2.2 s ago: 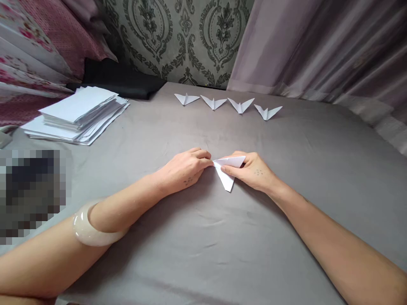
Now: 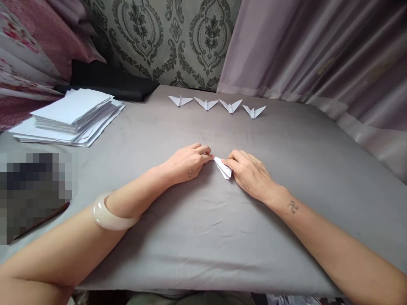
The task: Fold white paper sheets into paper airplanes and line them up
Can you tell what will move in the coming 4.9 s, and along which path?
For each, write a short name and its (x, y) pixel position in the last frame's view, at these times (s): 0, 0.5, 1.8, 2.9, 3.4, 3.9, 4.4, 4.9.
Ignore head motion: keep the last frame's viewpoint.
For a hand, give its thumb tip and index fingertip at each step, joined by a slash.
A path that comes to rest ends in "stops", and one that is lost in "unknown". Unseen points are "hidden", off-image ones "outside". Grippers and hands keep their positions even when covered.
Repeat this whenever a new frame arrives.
white paper airplane: (223, 168) (225, 169) (265, 157) (269, 163) (260, 163) (233, 161) (237, 161) (239, 164)
left hand: (201, 160)/(214, 159) (217, 157)/(208, 166) (240, 165)/(241, 164) (258, 177)/(251, 185) (253, 170)/(244, 182) (228, 157)/(224, 149) (227, 167)/(233, 166) (235, 177)/(238, 175)
right hand: (232, 165)/(223, 166) (245, 173)/(229, 172) (258, 166)/(250, 167) (258, 155)/(247, 159) (253, 154)/(248, 168) (235, 163)/(232, 165) (240, 164)/(236, 172) (243, 169)/(238, 173)

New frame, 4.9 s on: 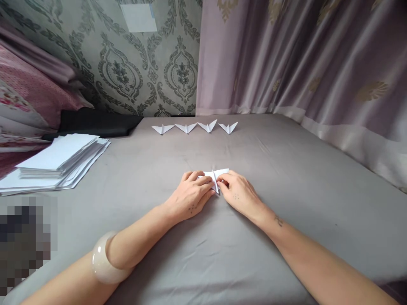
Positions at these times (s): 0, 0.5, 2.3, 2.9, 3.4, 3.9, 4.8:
white paper airplane: (215, 178) (213, 176) (250, 128) stops
left hand: (213, 191)/(218, 188) (194, 171)/(200, 172) (195, 170)/(198, 174) (195, 171)/(198, 175) (194, 171)/(198, 175) (194, 171)/(198, 175) (194, 173)/(193, 164)
right hand: (222, 182)/(218, 186) (218, 184)/(221, 187) (248, 131)/(251, 132) (254, 144)/(254, 143) (251, 136)/(249, 133) (248, 134)/(248, 135) (242, 145)/(246, 142)

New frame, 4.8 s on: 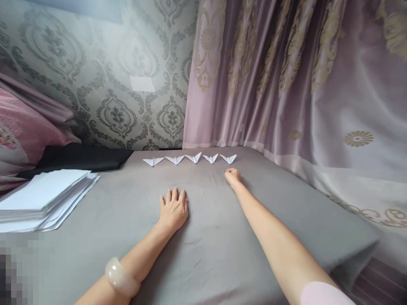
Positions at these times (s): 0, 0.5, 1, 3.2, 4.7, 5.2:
white paper sheet: (43, 188) (43, 188) (43, 188) (43, 188) (54, 181) (54, 175)
left hand: (186, 198)/(184, 190) (170, 204)/(175, 194) (140, 232)/(147, 231) unknown
right hand: (223, 171)/(226, 169) (183, 196)/(174, 188) (166, 211)/(158, 215) (163, 208)/(157, 214) stops

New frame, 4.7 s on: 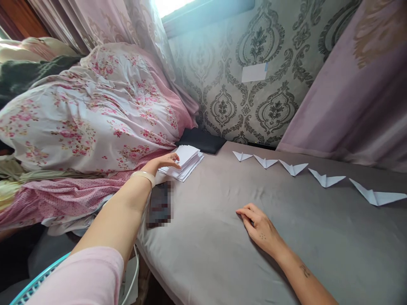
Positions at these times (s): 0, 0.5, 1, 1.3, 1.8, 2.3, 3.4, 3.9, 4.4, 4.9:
white paper sheet: (184, 154) (186, 152) (274, 209) (270, 216) (270, 216) (270, 216) (276, 212) (277, 209) (275, 209) (273, 211)
left hand: (180, 168)/(180, 162) (185, 161)/(186, 162) (278, 232)/(273, 227) (244, 224)/(241, 217) (236, 223)/(232, 221) (237, 223)/(236, 214) (265, 213)/(258, 202) (260, 207)/(260, 201) (257, 213)/(263, 210) (249, 215)/(266, 212)
right hand: (243, 214)/(236, 216) (245, 216)/(237, 217) (300, 226)/(292, 213) (327, 272)/(316, 253) (329, 276)/(316, 255) (329, 275)/(316, 254) (281, 226)/(278, 207) (312, 232)/(297, 209) (297, 235)/(280, 212) (292, 237)/(275, 225)

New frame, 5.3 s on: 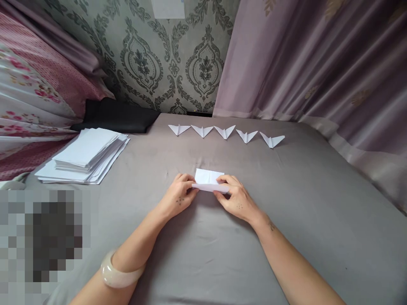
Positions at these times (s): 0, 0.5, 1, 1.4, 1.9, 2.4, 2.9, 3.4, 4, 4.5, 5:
white paper sheet: (209, 180) (210, 179) (210, 181) (209, 181) (210, 181) (209, 181) (210, 181) (210, 181) (209, 182) (209, 180) (205, 172)
left hand: (196, 189)/(201, 191) (199, 180)/(195, 189) (199, 182)/(193, 189) (198, 182)/(193, 188) (197, 181)/(193, 188) (197, 182)/(194, 183) (201, 185)/(204, 185) (197, 188)/(199, 180) (195, 188)/(195, 177) (197, 186)/(197, 176) (198, 183)/(203, 182)
right hand: (218, 193)/(214, 191) (221, 183)/(225, 193) (222, 186)/(226, 194) (223, 185)/(226, 194) (223, 184)/(226, 193) (221, 185)/(221, 185) (213, 199)/(208, 186) (208, 204)/(206, 189) (224, 198)/(222, 203) (221, 189)/(226, 176) (223, 186)/(229, 166)

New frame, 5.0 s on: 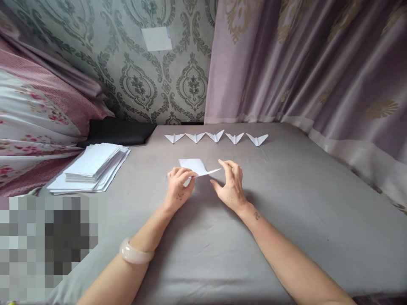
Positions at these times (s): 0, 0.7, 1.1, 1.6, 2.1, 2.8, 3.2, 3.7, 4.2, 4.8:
white paper sheet: (198, 169) (205, 174) stops
left hand: (193, 179)/(197, 179) (188, 187)/(200, 178) (190, 189)/(202, 181) (199, 194)/(202, 191) (199, 186)/(199, 189) (198, 187)/(199, 188) (198, 186)/(198, 188) (198, 186)/(198, 189) (195, 187)/(197, 185) (195, 188)/(208, 182)
right hand: (215, 180)/(218, 162) (219, 184)/(209, 181) (221, 186)/(208, 180) (218, 193)/(215, 193) (214, 181)/(218, 189) (214, 180)/(218, 185) (213, 180)/(219, 185) (213, 180)/(219, 185) (213, 180)/(219, 185) (214, 181)/(222, 186)

